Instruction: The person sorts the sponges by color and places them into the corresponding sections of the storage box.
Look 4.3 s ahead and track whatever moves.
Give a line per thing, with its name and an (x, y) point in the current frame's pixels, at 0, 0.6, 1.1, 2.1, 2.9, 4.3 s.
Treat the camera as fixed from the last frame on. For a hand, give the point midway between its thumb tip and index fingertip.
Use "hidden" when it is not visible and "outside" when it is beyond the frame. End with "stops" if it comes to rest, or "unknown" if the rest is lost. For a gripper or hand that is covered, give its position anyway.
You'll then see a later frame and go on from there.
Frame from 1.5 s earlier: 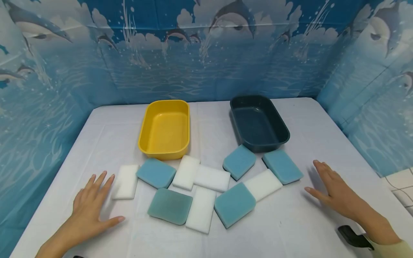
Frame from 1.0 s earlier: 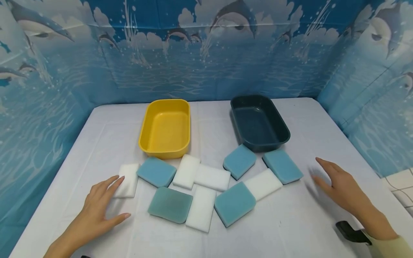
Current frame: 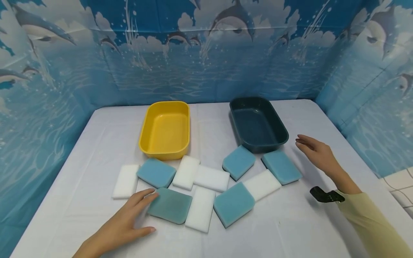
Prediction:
gray-green sponge: (170, 206) (170, 206) (171, 205) (163, 200) (173, 185) (213, 162)
left hand: (164, 211) (166, 210) (170, 209) (164, 199) (173, 187) (213, 161)
right hand: (304, 139) (292, 129) (290, 130) (289, 132) stops

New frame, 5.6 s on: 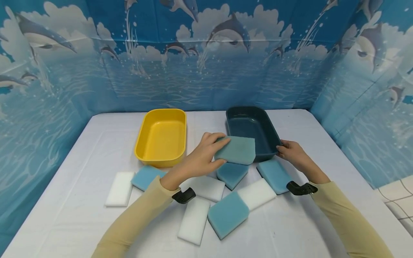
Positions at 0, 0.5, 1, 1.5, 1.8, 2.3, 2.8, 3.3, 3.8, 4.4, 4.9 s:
gray-green sponge: (236, 150) (241, 142) (247, 134) (249, 130) (252, 126) (249, 134) stops
left hand: (234, 149) (239, 142) (246, 134) (249, 130) (252, 125) (247, 125) (243, 127) (241, 132) (236, 135) (229, 140) (221, 146)

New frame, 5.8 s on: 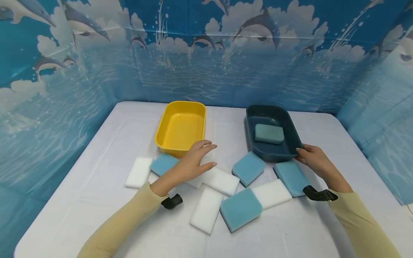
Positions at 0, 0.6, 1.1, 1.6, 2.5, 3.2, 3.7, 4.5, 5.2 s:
blue sponge: (165, 164) (165, 164) (165, 164) (172, 168) (171, 169) (170, 163) (178, 162) (215, 150) (247, 138)
left hand: (222, 155) (196, 163) (178, 164) (179, 169) (177, 169) (176, 165) (184, 163) (220, 152) (251, 139)

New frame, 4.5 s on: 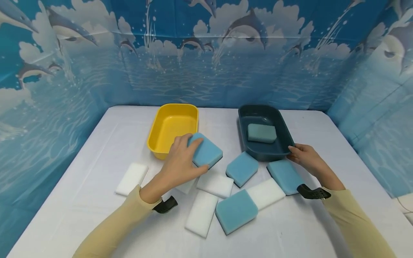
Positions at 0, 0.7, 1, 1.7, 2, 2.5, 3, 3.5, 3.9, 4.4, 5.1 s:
blue sponge: (205, 150) (236, 137) (246, 133) (258, 128) (259, 128) (265, 128) (262, 134) (262, 132) stops
left hand: (211, 152) (241, 138) (251, 135) (264, 129) (265, 128) (272, 128) (270, 124) (264, 127) (262, 134) (261, 139) (258, 156)

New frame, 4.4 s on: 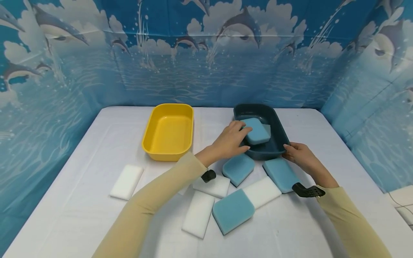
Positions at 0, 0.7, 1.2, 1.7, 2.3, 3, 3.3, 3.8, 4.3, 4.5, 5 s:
blue sponge: (234, 211) (234, 211) (234, 211) (234, 211) (234, 211) (237, 210) (237, 210) (237, 214) (242, 211) (242, 210) (243, 204)
left hand: (257, 138) (254, 155) (251, 162) (247, 178) (244, 197) (242, 218) (242, 217) (242, 218) (246, 218) (246, 216) (247, 211)

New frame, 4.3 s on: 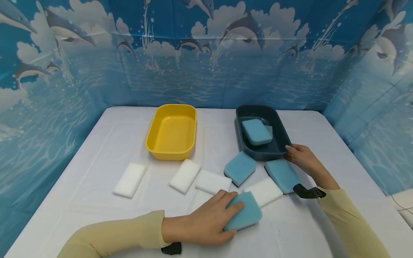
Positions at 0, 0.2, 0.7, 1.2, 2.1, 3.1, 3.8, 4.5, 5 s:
blue sponge: (243, 211) (244, 209) (245, 203) (248, 196) (250, 182) (251, 165) (253, 155) (255, 147) (257, 140)
left hand: (247, 217) (248, 215) (249, 210) (252, 202) (254, 187) (255, 171) (257, 159) (259, 150) (261, 144)

